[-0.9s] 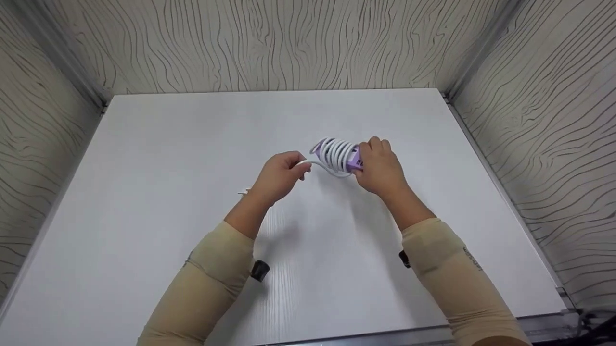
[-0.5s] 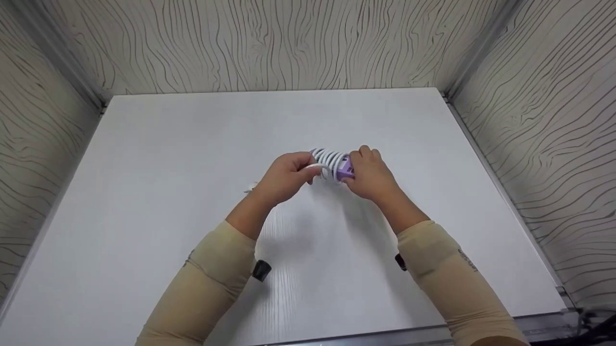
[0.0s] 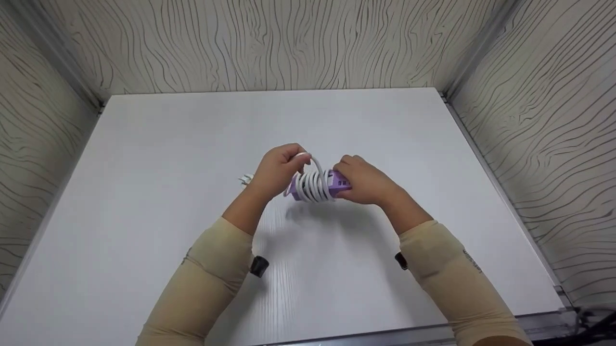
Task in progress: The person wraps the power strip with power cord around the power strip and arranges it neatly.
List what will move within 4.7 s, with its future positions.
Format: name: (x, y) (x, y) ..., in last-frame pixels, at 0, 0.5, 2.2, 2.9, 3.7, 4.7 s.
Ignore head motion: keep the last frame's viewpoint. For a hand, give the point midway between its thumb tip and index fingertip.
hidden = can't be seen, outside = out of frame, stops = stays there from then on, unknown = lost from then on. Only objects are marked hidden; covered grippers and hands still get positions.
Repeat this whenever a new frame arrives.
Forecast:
purple power strip with white cord: (320, 186) (314, 207) (307, 168) (307, 149) (307, 155) (301, 173)
left hand: (317, 168) (312, 169) (305, 192) (327, 193) (322, 195) (321, 210)
right hand: (342, 193) (332, 206) (329, 176) (331, 161) (334, 172) (325, 189)

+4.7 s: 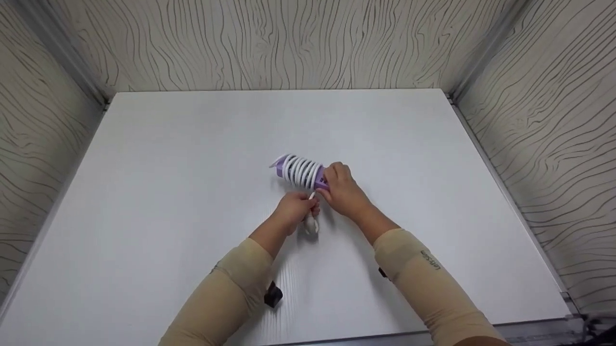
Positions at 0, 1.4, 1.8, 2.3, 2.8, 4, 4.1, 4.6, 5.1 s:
purple power strip with white cord: (305, 174) (309, 180) (310, 180) (308, 179) (306, 175) (311, 171) (312, 170) (313, 173) (312, 185)
left hand: (325, 211) (311, 208) (304, 208) (298, 204) (314, 217) (325, 221) (323, 218) (315, 215) (315, 212)
right hand: (329, 190) (335, 197) (333, 196) (332, 193) (331, 192) (335, 190) (335, 189) (335, 195) (336, 202)

